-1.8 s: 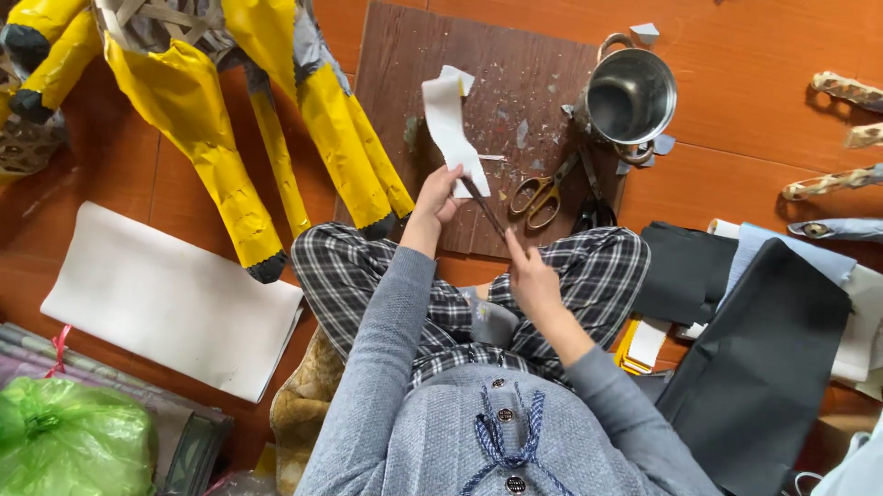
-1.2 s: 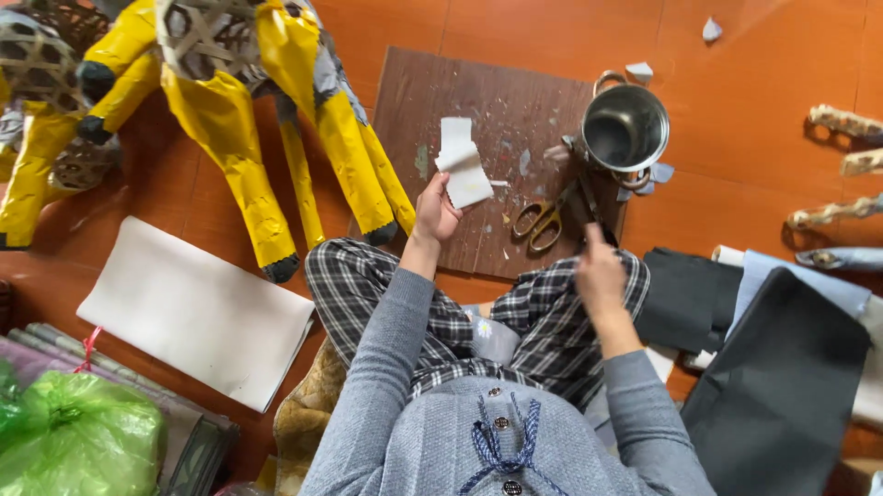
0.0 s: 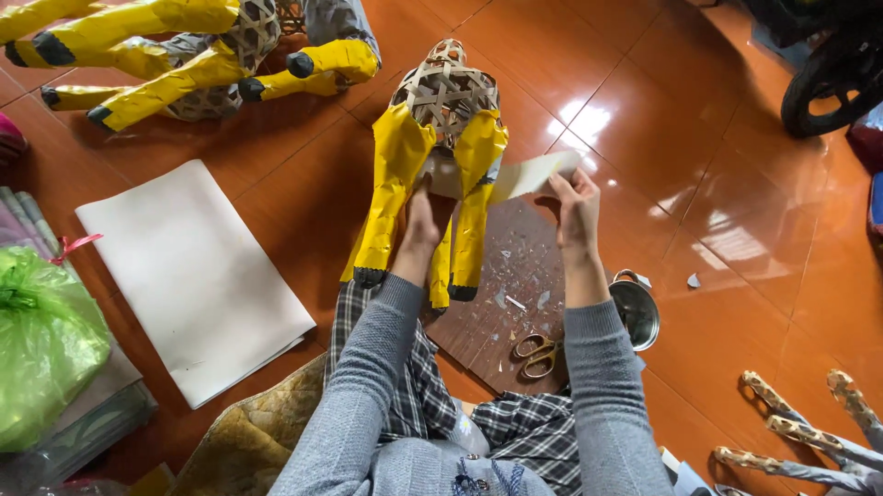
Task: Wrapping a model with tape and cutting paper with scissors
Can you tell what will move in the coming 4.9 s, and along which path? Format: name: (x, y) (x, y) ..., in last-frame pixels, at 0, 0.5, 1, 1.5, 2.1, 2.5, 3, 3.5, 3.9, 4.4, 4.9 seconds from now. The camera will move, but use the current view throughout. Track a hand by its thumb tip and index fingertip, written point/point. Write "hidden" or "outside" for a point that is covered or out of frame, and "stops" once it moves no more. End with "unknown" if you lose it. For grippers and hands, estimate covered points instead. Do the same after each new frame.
yellow paper strip with white back: (508, 179) (499, 205) (518, 229) (501, 228) (519, 223) (524, 218) (523, 206) (521, 203) (522, 207) (525, 213) hidden
bamboo horse model with yellow legs: (441, 138) (471, 167) (513, 193) (506, 192) (522, 186) (492, 180) (494, 181) (492, 175) (494, 178) (494, 182) (503, 190)
left hand: (430, 164)/(440, 170) (501, 196)/(493, 220) (531, 219)/(525, 247) (492, 227)/(487, 224) (530, 220)/(519, 254) (502, 262)/(539, 216) (519, 254)/(543, 220) (517, 226)/(519, 203) (506, 203)/(507, 201) (513, 203)/(515, 173) (524, 308)/(495, 260)
right hand: (552, 177)/(552, 171) (517, 222)/(521, 219) (524, 237)/(537, 254) (532, 258)/(519, 253) (547, 249)/(533, 230) (524, 250)/(532, 233) (539, 216)/(532, 213) (526, 210)/(513, 213) (525, 205)/(534, 206) (541, 199)/(533, 204) (510, 213)/(586, 187)

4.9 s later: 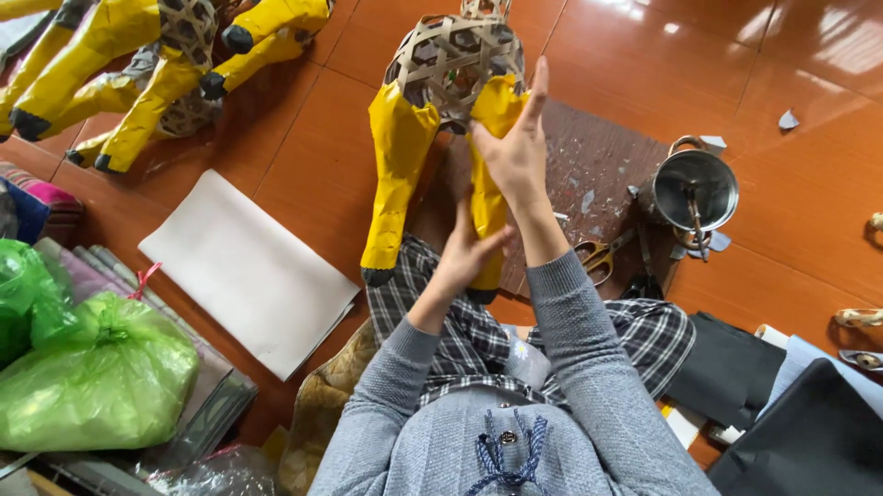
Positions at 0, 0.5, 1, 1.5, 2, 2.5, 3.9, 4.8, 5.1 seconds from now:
bamboo horse model with yellow legs: (448, 103) (442, 96) (449, 93) (455, 97) (449, 91) (447, 89) (510, 115) (496, 109) (504, 112)
left hand: (512, 230)/(477, 184) (402, 214)/(409, 195) (381, 109)/(372, 82) (364, 113)/(379, 90) (396, 223)/(387, 188) (409, 254)/(388, 201) (486, 239)/(481, 187) (483, 240)/(473, 191) (478, 227)/(469, 173)
right hand: (472, 126)/(547, 62) (542, 143)/(540, 127) (514, 165)/(489, 157) (501, 191)/(493, 162) (454, 277)/(484, 214) (479, 280)/(505, 211) (527, 180)/(543, 156) (536, 141)/(537, 118) (648, 206)/(659, 200)

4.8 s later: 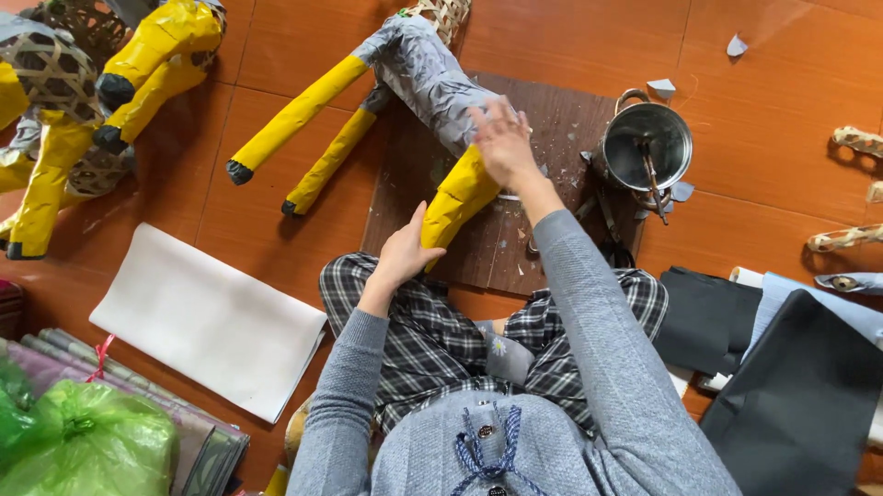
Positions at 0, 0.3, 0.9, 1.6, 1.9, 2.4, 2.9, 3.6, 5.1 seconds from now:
bamboo horse model with yellow legs: (435, 99) (443, 103) (436, 95) (436, 84) outside outside stops
left hand: (444, 252)/(423, 202) (435, 242)/(414, 186) (423, 235)/(399, 196) (473, 234)/(448, 194) (401, 252)/(360, 208) (415, 295)/(414, 288) (485, 303)/(479, 295) (489, 308)/(486, 298) (484, 299)/(469, 294)
right hand: (480, 133)/(476, 108) (612, 174)/(622, 166) (501, 284)/(501, 279) (392, 228)/(406, 228) (319, 173)/(271, 196) (407, 261)/(404, 266) (584, 294)/(563, 277) (645, 327)/(646, 329) outside

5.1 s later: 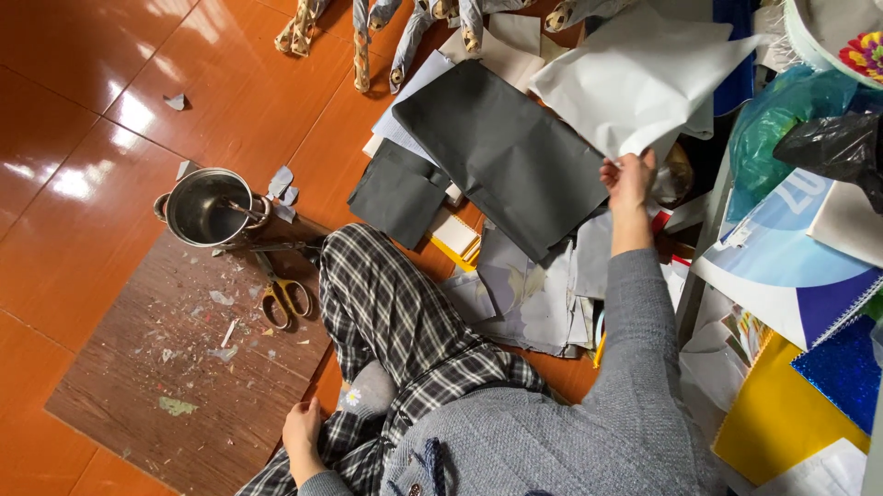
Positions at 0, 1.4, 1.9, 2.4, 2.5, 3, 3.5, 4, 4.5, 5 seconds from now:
large white paper sheet: (637, 80) (84, 470) (42, 491) (83, 431) (87, 425) (90, 417) (35, 481) (89, 420) (130, 373) (127, 368)
left hand: (315, 396)/(314, 406) (179, 467)/(130, 495) (138, 473)/outside (163, 481)/outside (172, 477)/outside (165, 484)/outside outside unknown
right hand: (618, 166)/(626, 146) (260, 385)/(228, 355) (206, 413)/(189, 414) (183, 305)/(144, 293) (204, 366)/(187, 363) (185, 369)/(186, 364) outside (389, 246)/(385, 237) (547, 105)/(548, 104) (566, 99)/(567, 105)

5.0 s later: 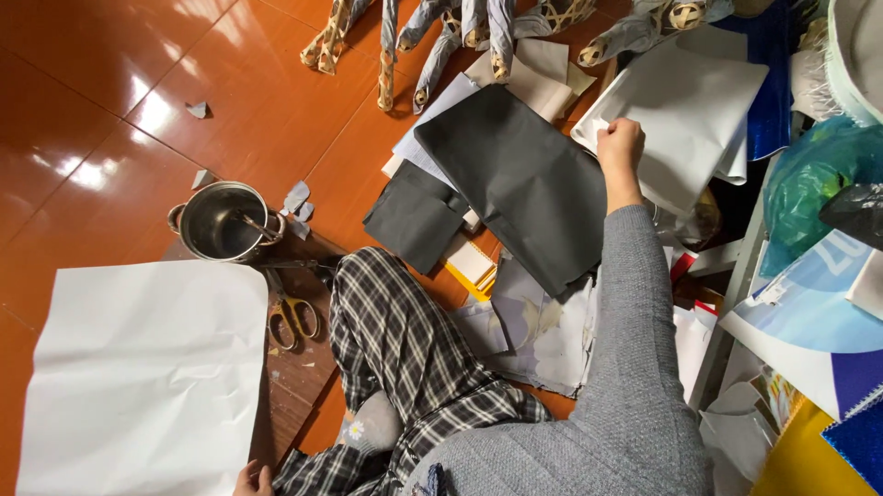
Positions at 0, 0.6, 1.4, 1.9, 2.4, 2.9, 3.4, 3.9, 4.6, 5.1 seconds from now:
right hand: (606, 133)/(606, 139) (597, 131)/(596, 120) (593, 134)/(607, 132) (591, 133)/(595, 132) (590, 134)/(604, 125) (590, 135)/(588, 120) (584, 133)/(600, 139) (651, 124)/(655, 133) (611, 143)/(617, 144) (586, 164)/(603, 137)

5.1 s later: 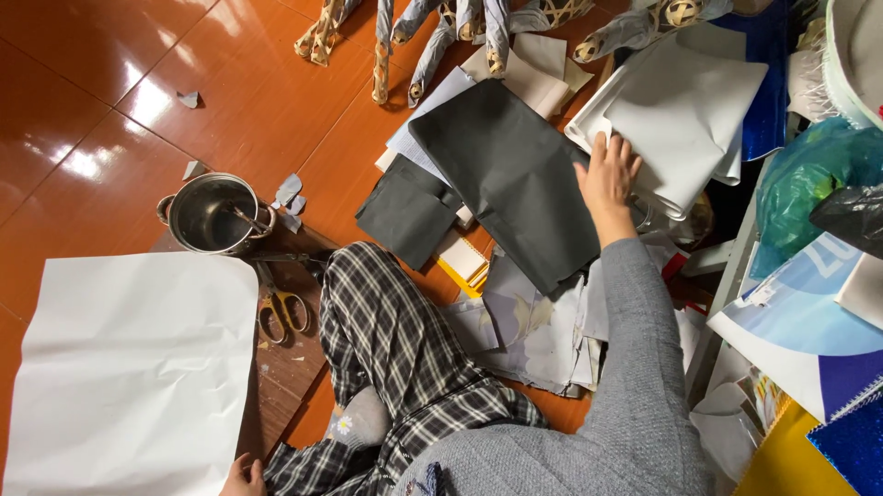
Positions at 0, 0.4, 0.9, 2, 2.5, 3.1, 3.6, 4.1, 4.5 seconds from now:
large white paper sheet: (134, 375) (130, 381) (130, 377) (146, 368) (145, 362) (137, 378) (85, 479) stops
folded stack of white paper: (673, 113) (673, 111) (670, 134) (704, 138) (686, 143) (691, 144) (671, 168) (426, 334) (426, 364)
left hand: (258, 454)/(248, 447) (255, 454)/(247, 448) (255, 455)/(247, 451) (258, 448)/(250, 442) (260, 451)/(251, 443) (260, 446)/(252, 437) (265, 413)/(264, 383) (355, 390)/(308, 350) (252, 430)/(252, 391)
right hand: (582, 161)/(599, 134) (620, 161)/(614, 137) (608, 181)/(626, 155) (818, 194)/(832, 162) (710, 186)/(703, 192) (709, 189)/(715, 190) (656, 187)/(664, 177) (478, 283)/(489, 260) (605, 298)/(607, 263)

